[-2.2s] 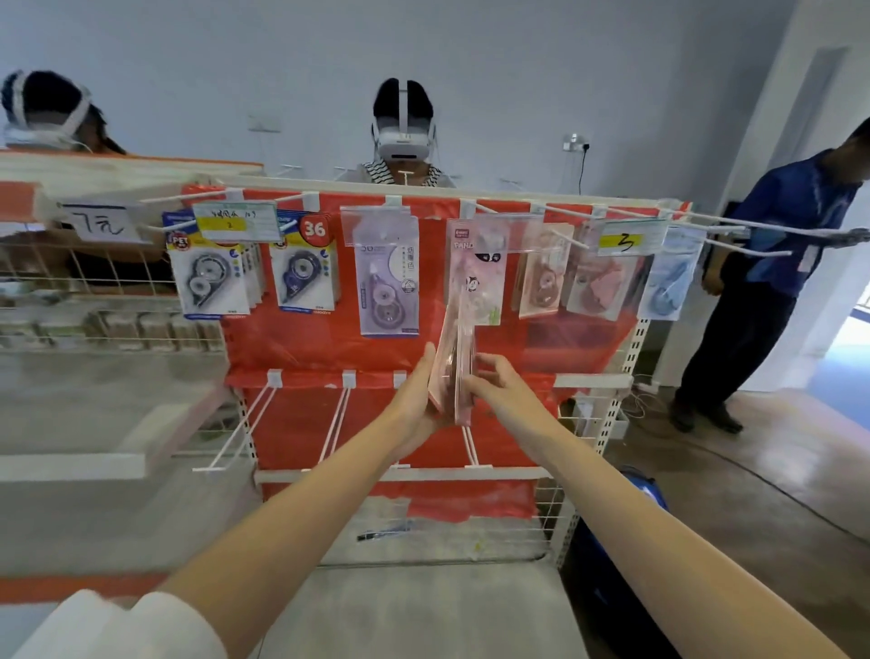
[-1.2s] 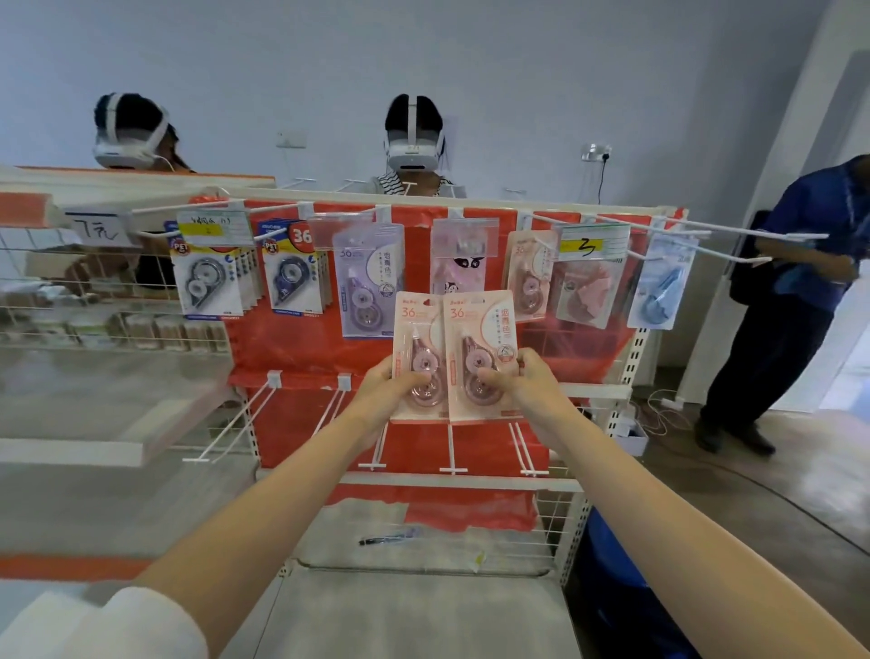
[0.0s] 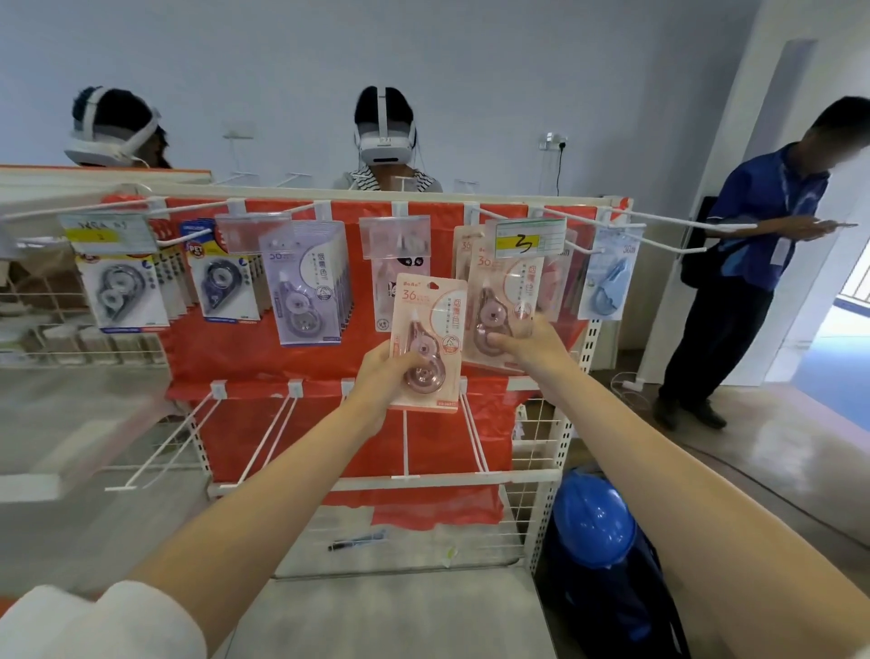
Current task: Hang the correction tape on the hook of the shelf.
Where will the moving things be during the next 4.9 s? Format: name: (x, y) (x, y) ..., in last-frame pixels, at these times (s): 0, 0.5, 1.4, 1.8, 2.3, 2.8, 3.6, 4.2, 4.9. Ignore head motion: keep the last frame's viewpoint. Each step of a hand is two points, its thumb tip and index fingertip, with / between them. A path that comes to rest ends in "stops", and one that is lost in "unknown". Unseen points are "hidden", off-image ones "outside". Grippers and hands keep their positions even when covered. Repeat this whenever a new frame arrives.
pink correction tape pack: (502, 312) (459, 271) (460, 256) stops
pink correction tape pack: (427, 342) (416, 326) (437, 325) (447, 333) (469, 316) (502, 305) (507, 301) (519, 308) (476, 335)
left hand: (426, 363)/(427, 347) (416, 346)/(414, 336) (434, 343)/(434, 335) (442, 351)/(445, 337) (475, 337)/(466, 337) (470, 371)/(465, 370) (466, 366)/(456, 369) (466, 372)/(465, 373) (473, 336)/(474, 331)
right hand: (483, 334)/(500, 318) (467, 309)/(474, 303) (483, 345)/(491, 331) (460, 379)/(467, 357) (470, 345)/(484, 341) (495, 328)/(508, 326) (495, 328)/(500, 313) (510, 334)/(515, 324) (480, 364)/(489, 349)

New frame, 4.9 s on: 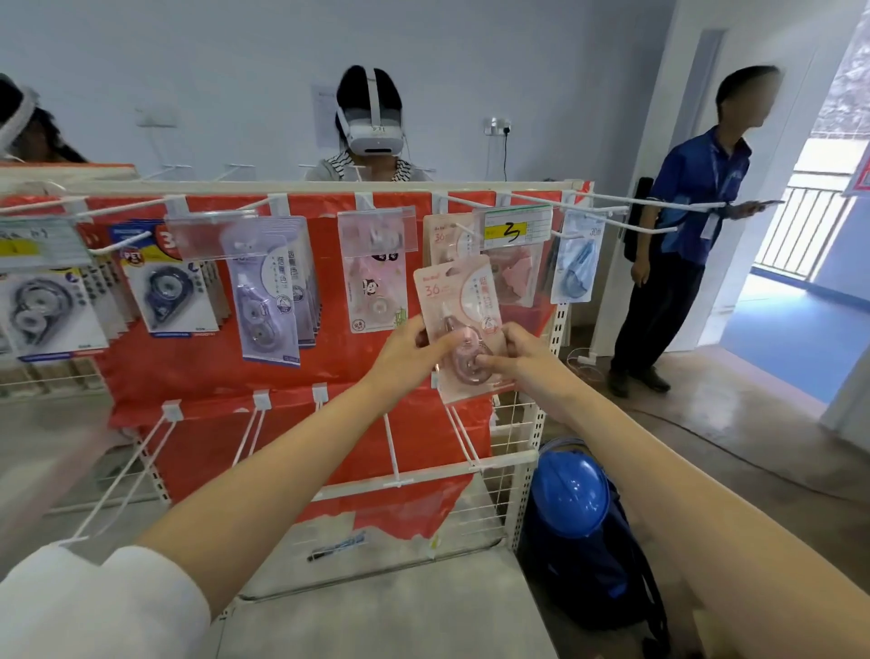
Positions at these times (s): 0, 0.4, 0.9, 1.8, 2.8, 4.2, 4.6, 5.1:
pink correction tape pack: (464, 329) (488, 310) (496, 299) (455, 272) stops
left hand: (463, 331)/(463, 326) (484, 303)/(479, 295) (488, 306)/(483, 306) (420, 355)/(423, 347) (529, 443)/(536, 439) outside outside outside
right hand: (472, 359)/(479, 343) (488, 341)/(499, 319) (494, 322)/(508, 311) (450, 301)/(454, 298) (549, 416)/(559, 410) outside outside outside

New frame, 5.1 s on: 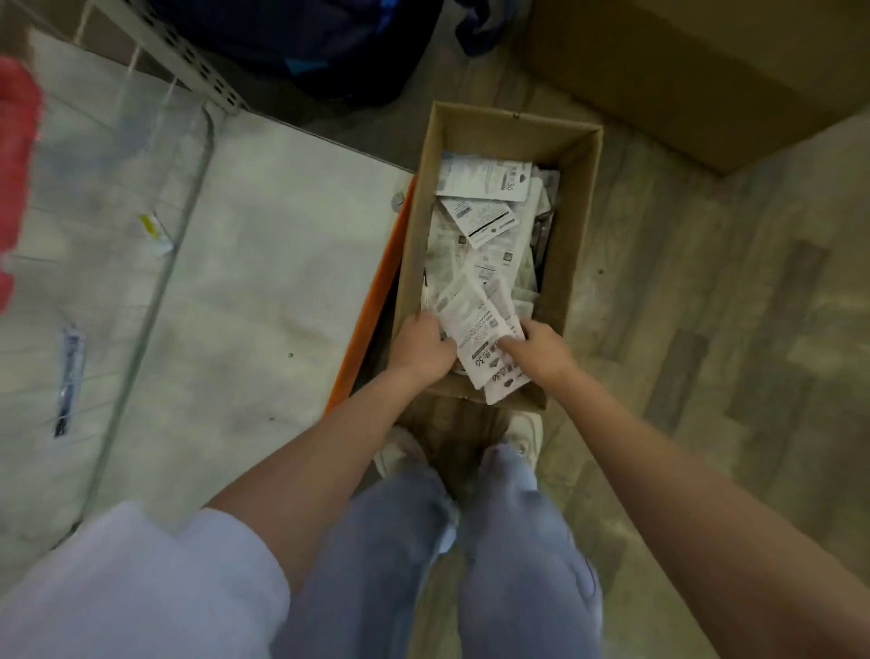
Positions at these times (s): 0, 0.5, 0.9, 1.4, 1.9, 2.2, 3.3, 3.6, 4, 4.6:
pink correction tape pack: (472, 326) (382, 219) outside hidden hidden hidden hidden hidden hidden hidden
pink correction tape pack: (506, 347) (473, 293) hidden hidden hidden hidden hidden hidden hidden hidden
left hand: (450, 333)/(444, 326) (389, 224)/(329, 210) unknown
right hand: (499, 337)/(498, 331) (433, 308)/(426, 269) unknown

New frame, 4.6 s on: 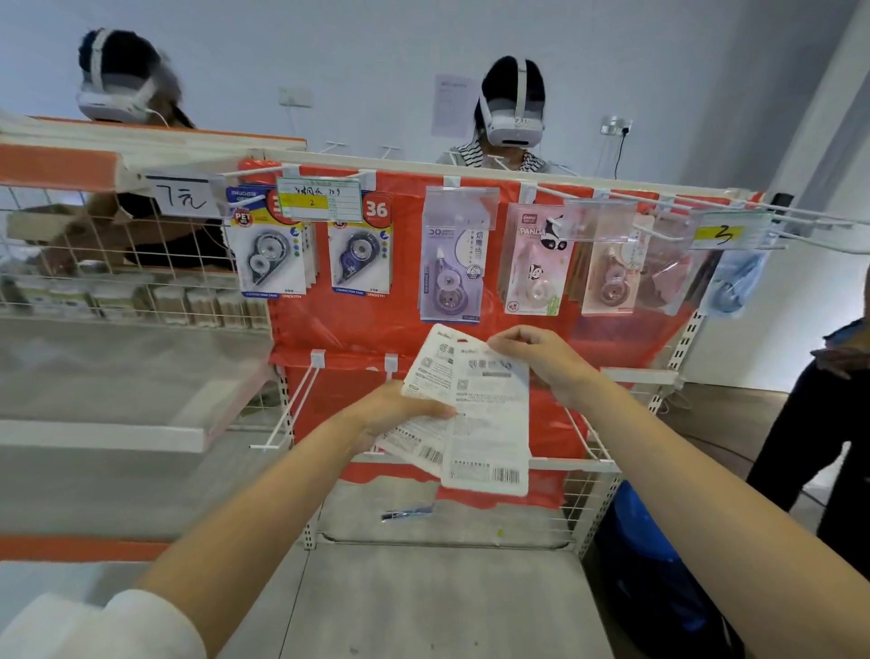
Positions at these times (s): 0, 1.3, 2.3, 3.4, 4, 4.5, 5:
pink correction tape pack: (487, 417) (433, 361) (429, 328) (614, 332) (600, 324) (561, 311) (555, 308)
pink correction tape pack: (427, 394) (466, 347) (523, 327) (840, 310) (785, 294) (701, 260) (676, 256)
left hand: (451, 415)/(455, 397) (436, 363)/(423, 354) (432, 346)/(436, 331) (621, 356)/(621, 342) (608, 342)/(607, 330) (564, 325)/(565, 313) (558, 320)/(557, 308)
right hand: (483, 342)/(484, 347) (466, 354)/(453, 360) (487, 347)/(512, 328) (671, 305)/(691, 295) (649, 313)/(655, 308) (614, 304)/(614, 298) (606, 301)/(616, 298)

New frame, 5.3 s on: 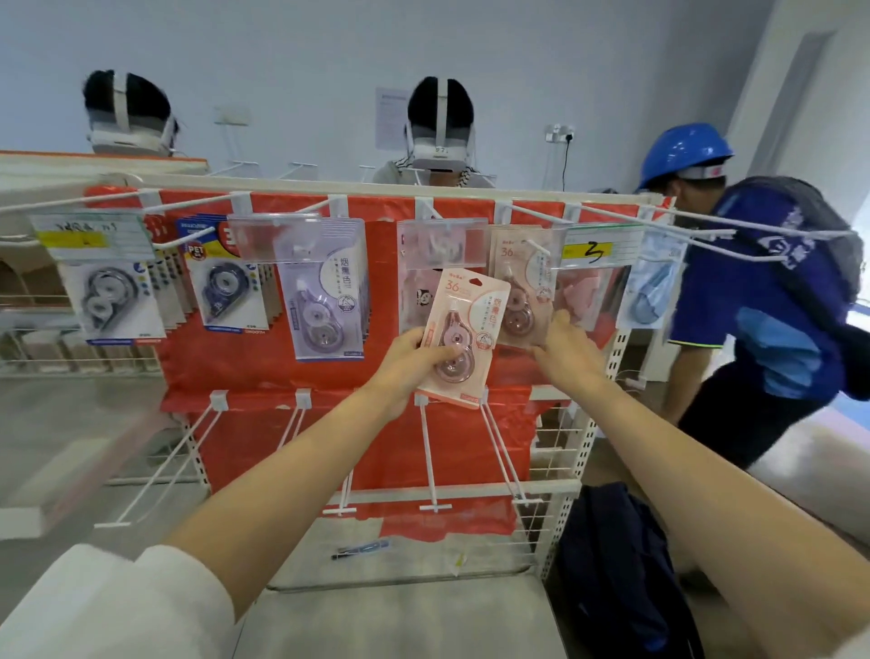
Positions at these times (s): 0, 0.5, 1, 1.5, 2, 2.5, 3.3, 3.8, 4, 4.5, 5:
pink correction tape pack: (462, 337) (506, 350) (543, 335) (552, 321) (526, 296) stops
left hand: (458, 353)/(456, 341) (506, 368)/(503, 353) (521, 392)/(505, 376) (495, 407)/(493, 388) (458, 385)/(462, 367) (465, 388)/(472, 376) (581, 573)/(593, 559) outside outside outside outside
right hand: (533, 344)/(555, 326) (527, 405)/(530, 377) (540, 367)/(560, 363) (543, 342)/(554, 336) (512, 333)/(511, 335) (498, 321)/(519, 317) (606, 520)/(622, 503) outside outside outside outside

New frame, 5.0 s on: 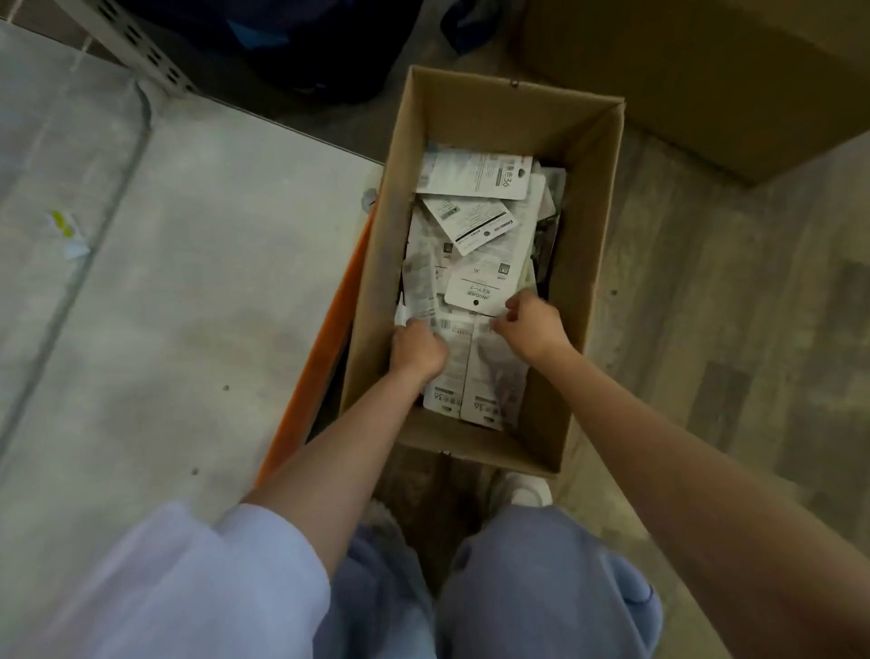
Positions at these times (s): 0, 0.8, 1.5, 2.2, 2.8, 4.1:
pink correction tape pack with white back: (420, 288) (443, 314) (199, 387) hidden hidden hidden
white-backed correction tape pack: (495, 258) (495, 278) (395, 377) hidden hidden hidden
left hand: (434, 334)/(429, 340) (432, 328)/(411, 318) (90, 436)/(84, 427) unknown
right hand: (494, 319)/(510, 305) (519, 309)/(521, 292) (514, 402)/(487, 360) unknown

